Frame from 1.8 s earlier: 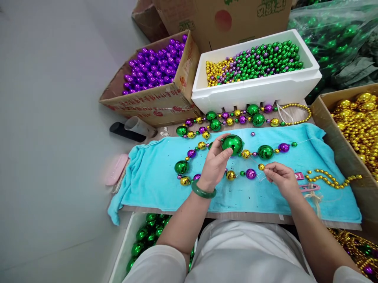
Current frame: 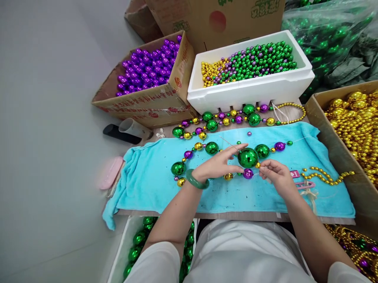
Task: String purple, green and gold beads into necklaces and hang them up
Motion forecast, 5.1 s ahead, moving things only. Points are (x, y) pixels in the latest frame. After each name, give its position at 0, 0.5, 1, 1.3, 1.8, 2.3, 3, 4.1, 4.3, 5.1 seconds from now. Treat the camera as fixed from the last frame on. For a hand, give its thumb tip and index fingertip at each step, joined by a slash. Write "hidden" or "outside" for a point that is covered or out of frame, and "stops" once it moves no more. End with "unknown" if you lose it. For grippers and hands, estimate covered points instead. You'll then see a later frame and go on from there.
large green bead: (248, 158) (262, 152) (257, 153) (257, 152) (256, 152) (254, 152) (253, 153) (252, 156) stops
small green bead: (239, 143) (236, 136) (233, 129) (230, 127) (230, 129) (244, 143) (242, 144) (240, 146) (240, 146) (241, 149)
medium gold bead: (203, 136) (203, 136) (203, 136) (203, 136) (203, 136) (203, 136) (213, 127) (218, 131) (218, 131) (229, 138)
small gold bead: (258, 165) (271, 162) (266, 161) (266, 162) (266, 161) (262, 160) (262, 161) (263, 164) stops
long beading needle: (231, 145) (253, 141) (245, 142) (245, 141) (243, 140) (240, 140) (235, 139) (233, 140) (233, 140) hidden
left hand: (243, 168)/(248, 146) (242, 142)/(245, 141) (231, 127)/(236, 124) (228, 125)/(233, 123) (227, 127)/(232, 125) (245, 139)/(249, 138) (215, 127)/(213, 123) (216, 132)/(219, 124) (215, 132)/(219, 124) (230, 145)/(224, 131)
right hand: (259, 168)/(260, 169) (274, 166)/(274, 167) (269, 166)/(270, 168) (270, 166)/(270, 168) (269, 166)/(270, 168) (265, 164)/(265, 166) (265, 166)/(266, 168) (267, 168)/(267, 170) (267, 168)/(267, 170) (262, 168)/(265, 170)

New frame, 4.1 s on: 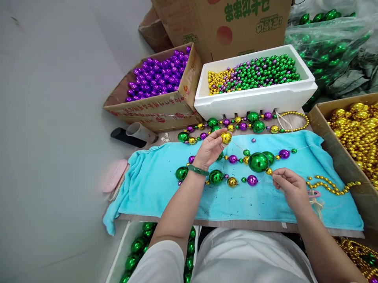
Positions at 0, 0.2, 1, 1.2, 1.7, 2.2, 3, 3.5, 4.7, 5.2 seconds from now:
large green bead: (258, 163) (258, 163) (258, 165) (257, 166) (256, 166) (255, 165) hidden hidden (254, 183) (255, 187)
small green bead: (246, 153) (246, 153) (247, 156) (247, 157) (247, 157) (248, 157) hidden hidden (267, 180) (268, 179)
medium gold bead: (226, 138) (226, 138) (237, 145) (237, 147) (238, 146) (244, 151) (260, 175) (261, 176) (275, 180) (271, 180)
small gold bead: (269, 171) (269, 172) (267, 173) (265, 174) (264, 175) (263, 175) hidden hidden (244, 186) hidden
long beading needle: (239, 146) (239, 146) hidden hidden hidden hidden (262, 151) (285, 152) (319, 151) (296, 158)
left hand: (224, 138)/(226, 131) (223, 139)/(227, 131) (238, 152)/(232, 138) (239, 153)/(233, 142) (239, 150)/(234, 141) (242, 146)/(242, 145) (271, 144)/(273, 147) (275, 185)/(273, 173) (236, 195)/(235, 184) (283, 183)/(280, 161)
right hand: (274, 176)/(273, 178) (273, 176)/(273, 178) (268, 175)/(271, 177) (267, 177)/(270, 178) (264, 177)/(267, 179) (263, 179)/(264, 169) (261, 169)/(259, 168) (276, 163)/(277, 163) (310, 163)/(314, 164) (293, 166)/(295, 164)

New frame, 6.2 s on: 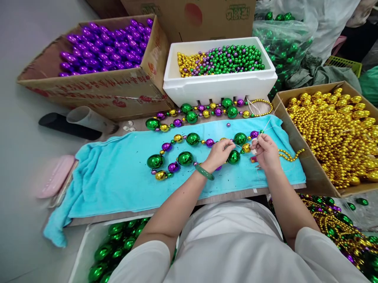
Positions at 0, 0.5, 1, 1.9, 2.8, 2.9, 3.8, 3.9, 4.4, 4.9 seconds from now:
large green bead: (234, 157) (223, 166) (209, 168) (212, 159) stops
small green bead: (242, 152) (232, 155) (222, 156) hidden hidden hidden (222, 158) stops
medium gold bead: (246, 148) (239, 154) (229, 158) (234, 162) stops
long beading needle: (267, 124) (260, 135) (251, 131) (240, 132) (228, 131) (224, 131) (216, 143) (215, 144) (211, 150) (209, 165)
left hand: (235, 147)/(235, 149) (233, 159)/(228, 160) (214, 155)/(213, 158) (205, 155)/(207, 157) (211, 149)/(211, 151) (214, 151)/(214, 153) (209, 151)/(213, 149) (214, 154)/(219, 153) (216, 157)/(216, 161) (216, 160)/(217, 163)
right hand: (258, 137)/(260, 139) (256, 141)/(258, 143) (245, 152)/(247, 153) (238, 153)/(239, 155) (228, 156)/(230, 157) (225, 159)/(227, 160) (231, 149)/(227, 145) (230, 149)/(226, 144) (225, 155)/(223, 152) (218, 161)/(218, 163)

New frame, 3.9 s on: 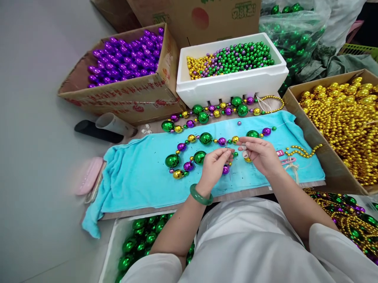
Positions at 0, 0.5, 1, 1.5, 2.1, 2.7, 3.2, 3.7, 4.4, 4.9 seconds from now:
long beading needle: (230, 141) (226, 147) (225, 161) hidden hidden hidden hidden hidden (247, 143) (211, 148)
left hand: (229, 151)/(233, 150) (232, 153)/(231, 157) (232, 156)/(233, 159) (232, 157)/(233, 157) (237, 160)/(238, 161) (237, 162)/(239, 162) (235, 161)/(238, 162) (233, 163)/(236, 162) (227, 157)/(228, 156) (234, 154)/(233, 156)
right hand: (245, 145)/(241, 140) (240, 151)/(237, 148) (234, 157)/(233, 159) (241, 147)/(243, 150) (239, 151)/(241, 153) (239, 152)/(241, 154) (238, 152)/(238, 153) (240, 152)/(240, 155) (262, 134)/(263, 137) (241, 156)/(239, 153)

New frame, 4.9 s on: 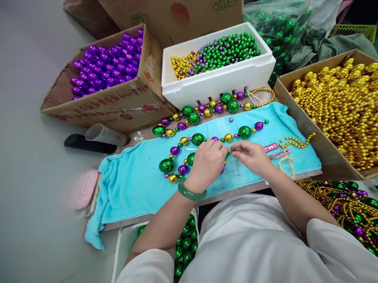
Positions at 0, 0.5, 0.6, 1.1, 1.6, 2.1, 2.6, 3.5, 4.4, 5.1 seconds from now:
small green bead: (234, 152) (234, 152) (234, 152) (234, 152) (234, 152) (234, 152) (234, 152) (234, 152) (234, 152) (225, 141)
medium gold bead: (242, 155) (242, 155) (242, 155) (242, 155) (242, 155) (242, 155) (245, 151) (215, 123) (222, 125) (246, 135)
small light purple bead: (231, 119) (231, 119) (231, 119) (224, 111) (216, 113) (226, 114) (253, 143) (241, 151) (244, 146) (251, 142)
long beading needle: (201, 149) (238, 152) (238, 147) (238, 126) (233, 137) (240, 136) (244, 124) (233, 141) (236, 139) (236, 125)
left hand: (225, 153)/(225, 155) (217, 108)/(220, 106) (228, 117)/(229, 115) (222, 109)/(225, 110) (213, 111)/(218, 111) (219, 113)/(223, 115) (248, 157)/(247, 151) (210, 117)/(211, 117) (219, 125)/(224, 127) (234, 132)/(233, 131)
right hand: (232, 154)/(230, 152) (242, 152)/(242, 154) (241, 154)/(241, 157) (250, 147)/(248, 148) (244, 149)/(244, 152) (247, 147)/(246, 148) (256, 149)/(255, 149) (245, 155)/(244, 157) (248, 150)/(247, 151) (254, 147)/(253, 148)

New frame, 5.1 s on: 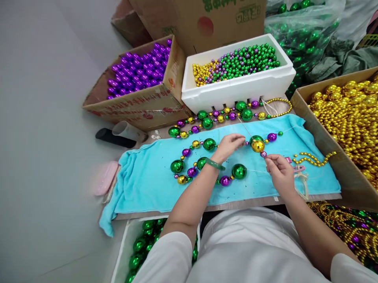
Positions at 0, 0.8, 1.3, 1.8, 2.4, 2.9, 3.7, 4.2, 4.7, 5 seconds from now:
large green bead: (239, 171) (239, 171) (239, 171) (239, 171) (239, 171) (239, 171) hidden hidden (221, 165) (221, 165)
small green bead: (237, 149) (226, 133) (253, 157) (250, 159) (250, 159) (235, 156) hidden hidden (224, 172) hidden
medium gold bead: (258, 145) (247, 152) (259, 158) (259, 154) (260, 156) (240, 158) hidden hidden (238, 165) (238, 165)
small light purple bead: (263, 154) (255, 158) hidden hidden (266, 160) hidden hidden hidden (232, 166) (232, 166)
small gold bead: (232, 178) (232, 178) (232, 178) (232, 178) (232, 178) (232, 178) hidden hidden (194, 175) hidden
long beading needle: (249, 134) (237, 144) (249, 128) (257, 136) (264, 144) hidden hidden hidden hidden hidden
purple, green and gold bead strand: (177, 166) (177, 166) (177, 166) (177, 166) (177, 165) (176, 166) (180, 166) (180, 162) (156, 158) (168, 146)
left hand: (246, 141)/(246, 140) (224, 132)/(229, 130) (257, 134)/(260, 139) (254, 126)/(260, 123) (245, 161)/(245, 163) (224, 147)/(223, 150) (205, 181)/(201, 154) (180, 174)/(186, 173) (155, 161)/(161, 159) (218, 172)/(222, 160)
right hand: (266, 159)/(265, 160) (257, 163)/(256, 165) (260, 156)/(260, 149) (258, 152)/(258, 153) (273, 142)/(271, 144) (272, 142)/(269, 145) unknown

